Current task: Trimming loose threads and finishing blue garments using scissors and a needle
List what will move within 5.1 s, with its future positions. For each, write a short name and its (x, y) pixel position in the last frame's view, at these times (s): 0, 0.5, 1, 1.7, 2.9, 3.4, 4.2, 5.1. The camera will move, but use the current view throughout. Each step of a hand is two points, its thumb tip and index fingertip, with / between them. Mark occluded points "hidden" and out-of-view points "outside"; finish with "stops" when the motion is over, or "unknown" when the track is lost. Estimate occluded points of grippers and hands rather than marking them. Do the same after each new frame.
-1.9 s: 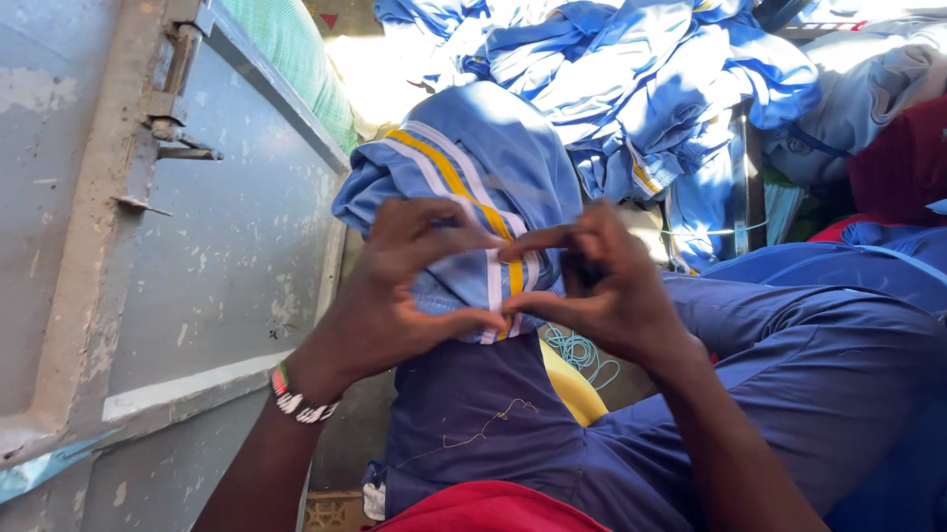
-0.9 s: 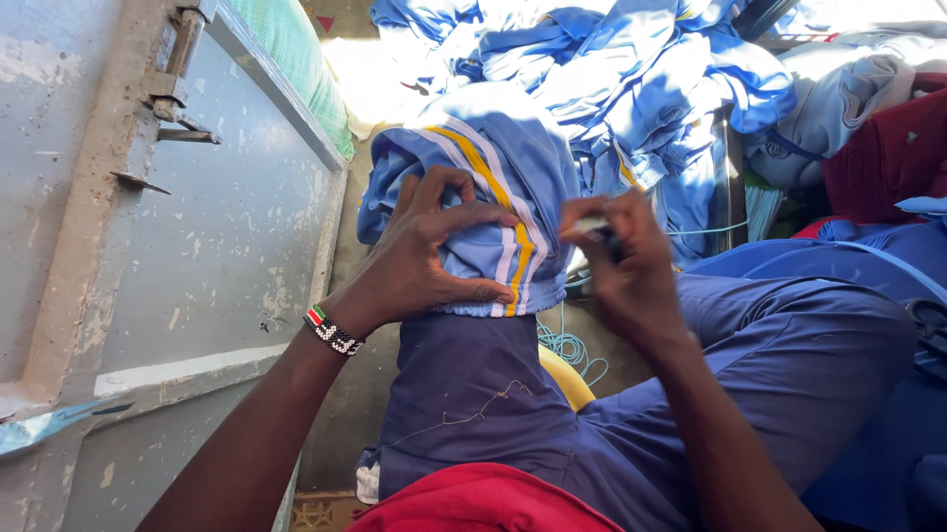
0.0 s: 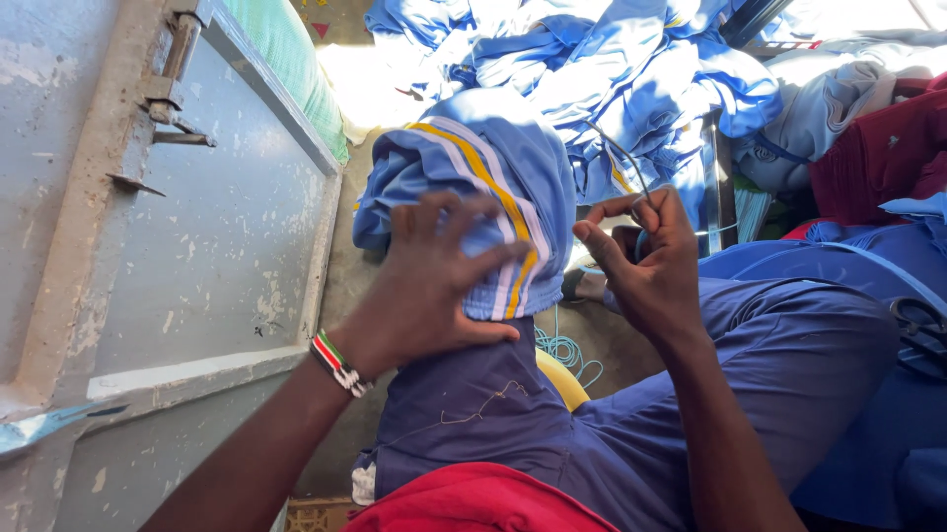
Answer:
light blue track pants with yellow and white stripes: (473, 177) (489, 85) (517, 169) (526, 198) (538, 185) (522, 204) (510, 224) (516, 217)
long metal threading needle: (621, 158) hidden hidden hidden hidden (606, 103) (591, 143) hidden
light blue drawstring cord: (561, 349) (515, 288) (500, 285) (561, 333) (557, 329) (551, 318) (553, 316) (558, 314)
left hand: (523, 339)/(521, 233) outside (518, 151)/(487, 90) (463, 148)/(489, 100) (467, 142)/(498, 100) (529, 166)/(567, 136) (550, 181)/(579, 133) (544, 172)/(534, 185)
right hand: (582, 219)/(639, 225) (688, 157)/(738, 181) (601, 158)/(627, 135) (630, 91)/(670, 111) (639, 156)/(658, 144) (622, 118)/(613, 134) (565, 154)/(591, 157) (529, 156)/(528, 152)

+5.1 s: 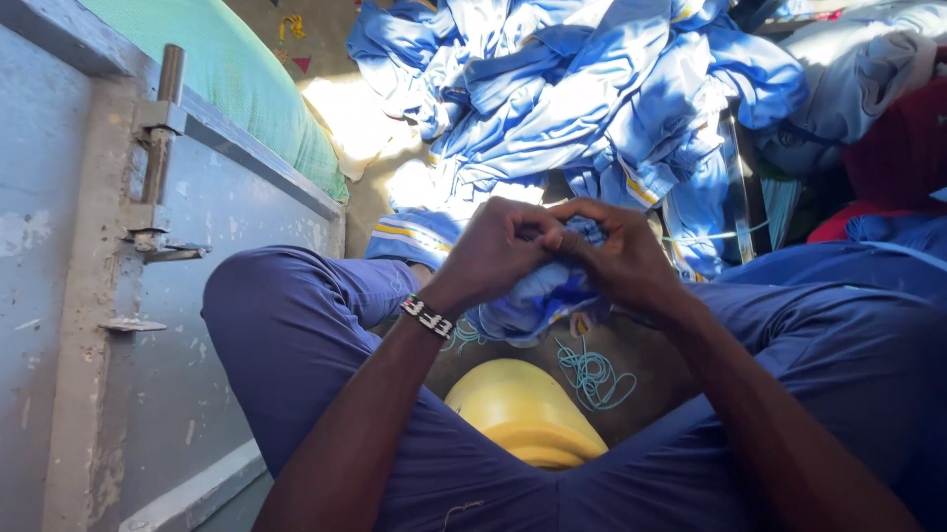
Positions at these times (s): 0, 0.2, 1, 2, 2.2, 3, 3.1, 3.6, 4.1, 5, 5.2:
light blue track pants with yellow and white stripes: (536, 296) (555, 282) (560, 279) (580, 266) (576, 266) (562, 214) (568, 225) (545, 283) (582, 255) (580, 285) (576, 267)
light blue drawstring cord: (589, 372) (591, 377) (586, 380) (581, 378) (582, 377) (516, 341) (520, 341) (573, 373) (566, 370) (582, 376) (577, 378)
left hand: (561, 241)/(551, 258) (550, 254)/(542, 251) (558, 235)/(566, 225) (586, 227)/(583, 213) (583, 228)/(582, 219) (517, 168)/(479, 197) (555, 192)/(531, 230) (576, 225)/(571, 223) (574, 236)/(575, 232) (589, 225)/(582, 244) (558, 204)/(547, 245)
right hand: (543, 231)/(542, 223) (600, 194)/(600, 211) (610, 214)/(608, 210) (654, 187)/(661, 191) (639, 196)/(648, 200) (686, 158)/(690, 169) (614, 203)/(625, 144) (570, 194)/(553, 187) (615, 174)/(610, 178) (607, 186)/(598, 218) (672, 185)/(617, 243)

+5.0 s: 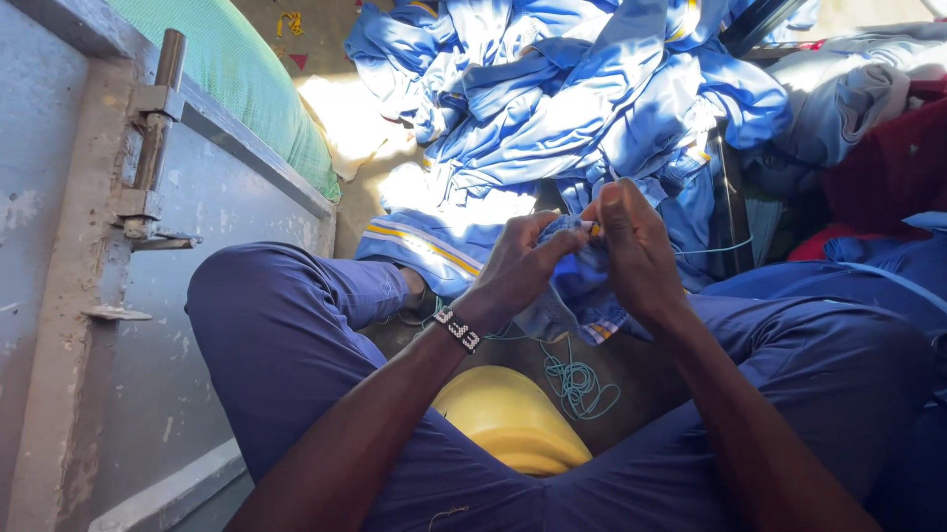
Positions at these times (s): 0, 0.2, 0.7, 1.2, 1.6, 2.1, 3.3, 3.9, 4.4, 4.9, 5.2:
light blue track pants with yellow and white stripes: (574, 288) (572, 270) (570, 266) (567, 297) (563, 278) (561, 313) (551, 267) (618, 303) (574, 265) (561, 287) (562, 260)
light blue drawstring cord: (574, 378) (569, 380) (559, 397) (572, 410) (568, 396) (578, 408) (559, 393) (562, 431) (570, 388) (569, 388) (561, 384)
left hand: (586, 229)/(577, 248) (556, 207)/(543, 247) (474, 210)/(439, 241) (549, 266)/(542, 259) (495, 238)/(510, 231) (551, 285)/(563, 271) (513, 204)/(470, 256) (599, 197)/(573, 258) (549, 232)/(550, 214) (562, 234)/(560, 234) (507, 229)/(525, 216)
right hand: (605, 192)/(594, 222) (669, 192)/(613, 248) (692, 235)/(707, 250) (586, 245)/(617, 250) (627, 223)/(628, 234) (552, 266)/(560, 245) (653, 228)/(671, 225) (654, 301)/(637, 121) (562, 220)/(564, 199) (543, 225)/(537, 210) (583, 198)/(601, 191)

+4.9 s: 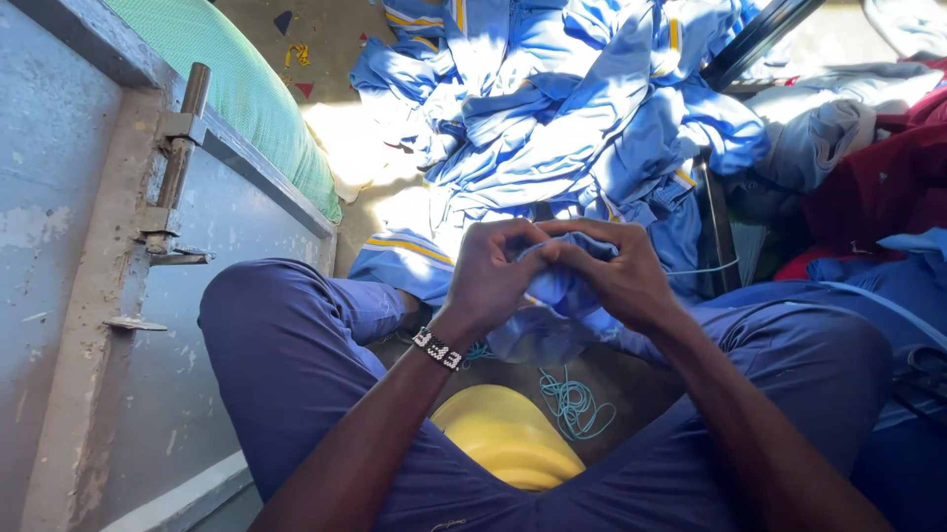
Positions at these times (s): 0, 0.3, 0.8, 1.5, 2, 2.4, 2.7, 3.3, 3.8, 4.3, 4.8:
light blue track pants with yellow and white stripes: (559, 303) (560, 278) (556, 309) (561, 277) (498, 272) (545, 302) (543, 284) (546, 283) (556, 304) (538, 294) (572, 268)
left hand: (560, 253)/(558, 254) (508, 249)/(525, 237) (565, 264)/(552, 281) (538, 224)/(533, 260) (405, 205)/(401, 263) (541, 253)/(533, 248) (500, 268)/(513, 246) (501, 268)/(514, 238) (547, 267)/(549, 276) (535, 240)/(517, 272) (538, 218)/(541, 266)
right hand: (542, 245)/(536, 231) (579, 221)/(596, 214) (580, 215)/(554, 241) (613, 267)/(633, 253) (616, 305)/(610, 171) (568, 238)/(592, 248) (568, 238)/(569, 237) (555, 245)/(570, 231) (567, 244)/(584, 253) (587, 234)/(567, 243) (624, 252)/(632, 250)

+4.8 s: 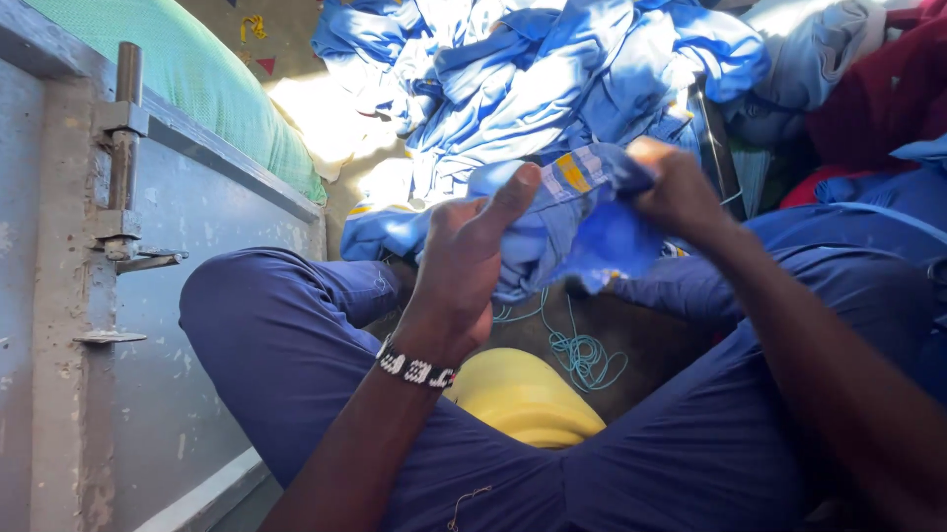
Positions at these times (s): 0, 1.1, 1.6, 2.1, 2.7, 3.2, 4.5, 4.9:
light blue track pants with yellow and white stripes: (570, 219) (560, 226) (566, 263) (573, 259) (570, 247) (558, 201) (561, 229) (425, 209)
light blue drawstring cord: (577, 352) (569, 337) (581, 349) (577, 350) (575, 352) (575, 344) (597, 346) (533, 301)
left hand: (526, 167)/(535, 220) (521, 208)/(529, 177) (559, 219)/(554, 229) (557, 219)/(554, 237) (558, 186)/(553, 213) (532, 173)/(477, 132) (555, 216)/(547, 246) (389, 132)/(395, 142)
right hand: (624, 195)/(631, 191) (561, 182)/(567, 169) (548, 223)/(543, 197) (579, 190)/(591, 197) (587, 176)/(607, 189) (600, 159)/(580, 179) (695, 106)/(692, 145) (768, 119)/(776, 142)

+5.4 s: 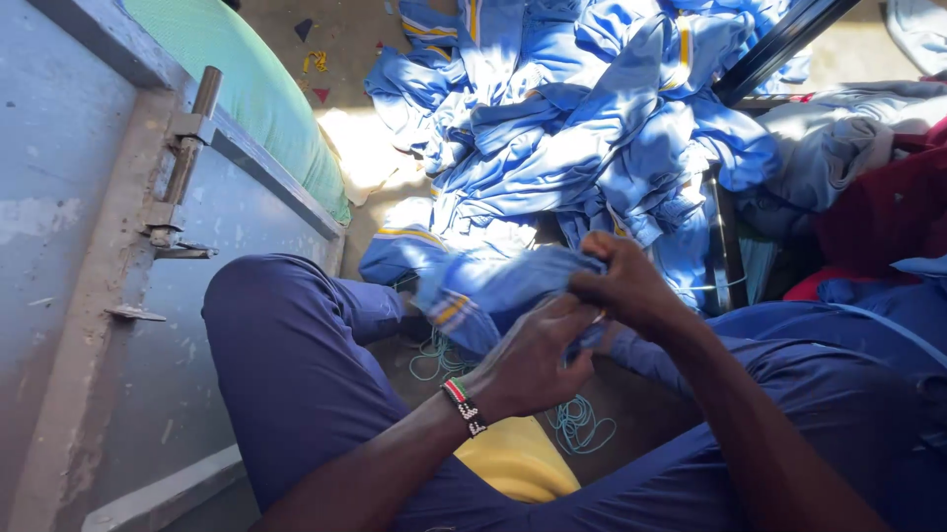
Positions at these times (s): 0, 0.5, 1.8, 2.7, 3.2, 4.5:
light blue track pants with yellow and white stripes: (496, 288) (592, 283) (544, 273) (680, 412) stops
long metal threading needle: hidden hidden (879, 270) (691, 286) (586, 295) (416, 261)
light blue drawstring cord: (571, 417) (548, 391) (485, 368) (703, 353) (656, 331) (561, 308)
black-handled scissors: hidden hidden hidden outside outside (491, 371)
left hand: (592, 348)/(595, 318) (540, 265)/(548, 262) (308, 199)/(261, 195) (721, 334)/(743, 340) (609, 336)/(590, 366) (426, 285)/(427, 304)
right hand: (563, 282)/(588, 270) (646, 256)/(686, 258) (787, 321)/(866, 317) outside outside (486, 386)/(512, 392)

